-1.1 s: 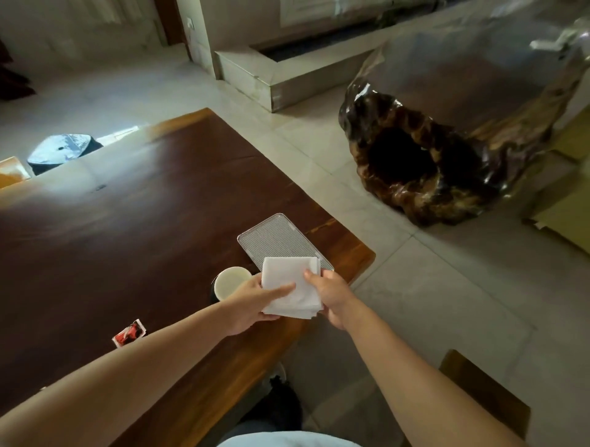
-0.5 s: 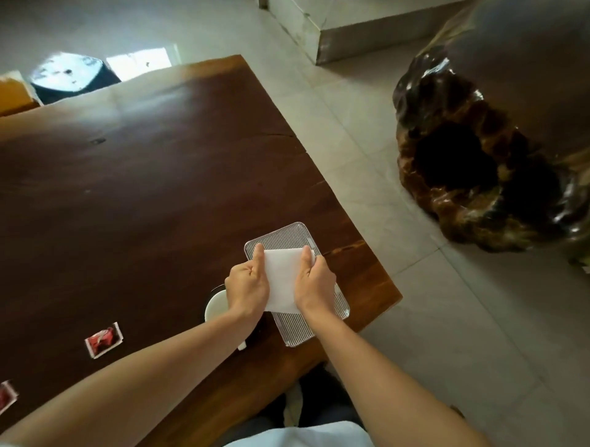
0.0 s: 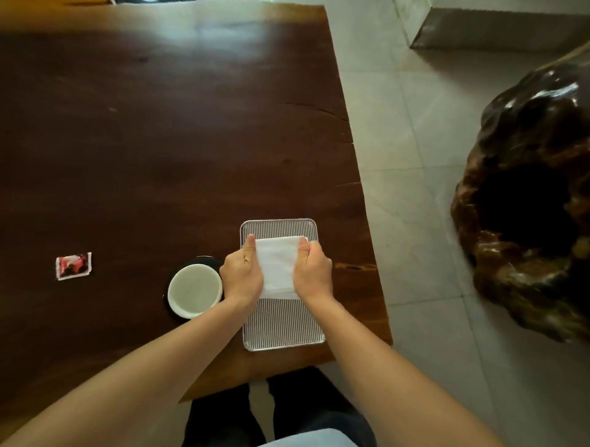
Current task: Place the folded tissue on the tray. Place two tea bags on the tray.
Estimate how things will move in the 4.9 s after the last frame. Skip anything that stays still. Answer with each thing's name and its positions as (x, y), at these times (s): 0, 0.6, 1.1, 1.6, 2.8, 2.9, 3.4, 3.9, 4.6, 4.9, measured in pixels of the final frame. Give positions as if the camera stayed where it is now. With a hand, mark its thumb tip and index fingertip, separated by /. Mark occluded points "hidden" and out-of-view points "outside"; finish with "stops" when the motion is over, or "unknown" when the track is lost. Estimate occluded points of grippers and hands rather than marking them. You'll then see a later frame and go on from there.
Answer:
folded white tissue: (278, 266) (281, 243) stops
red and black tea bag: (74, 265) (74, 265) (74, 265) (74, 265) (67, 269) (72, 273) (45, 276) (59, 303) (193, 313) (217, 301)
red and black tea bag: outside outside outside outside outside outside outside (57, 280) (190, 293) (216, 314)
left hand: (249, 235)/(259, 263) (265, 254)/(265, 240) (260, 248)/(263, 227) (143, 243)/(153, 236) outside outside outside/(5, 283) (48, 311)/(62, 281) (196, 324)/(194, 305) (226, 311)/(215, 289)
right hand: (303, 235)/(298, 254) (302, 250)/(291, 241) (308, 252)/(301, 239) (204, 235)/(204, 228) (76, 274)/(71, 255) (81, 278)/(77, 258) (49, 269)/(52, 271) (69, 300)/(60, 303) (190, 317)/(187, 318) (216, 309)/(212, 268)

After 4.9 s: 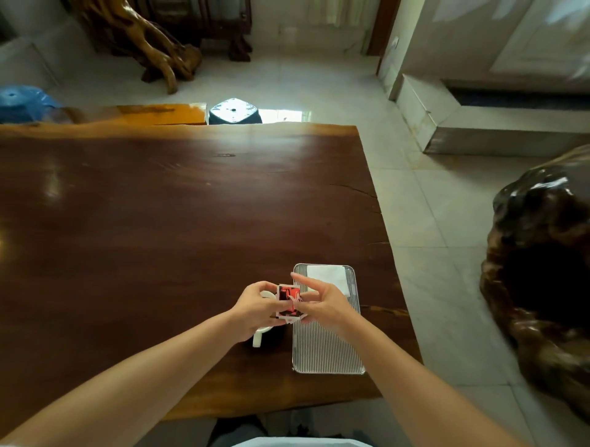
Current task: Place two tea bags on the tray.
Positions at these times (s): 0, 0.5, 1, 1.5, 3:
red and black tea bag: (290, 298) (320, 300) (321, 329) (343, 331) (348, 331)
red and black tea bag: (288, 310) (290, 304) (309, 330) stops
left hand: (296, 306)/(286, 295) (293, 307)/(291, 300) (317, 334)/(318, 324) (317, 347)/(316, 327) (309, 348)/(304, 341)
right hand: (290, 303)/(288, 274) (322, 299)/(322, 295) (319, 331)/(320, 323) (344, 341)/(343, 330) (356, 345)/(355, 342)

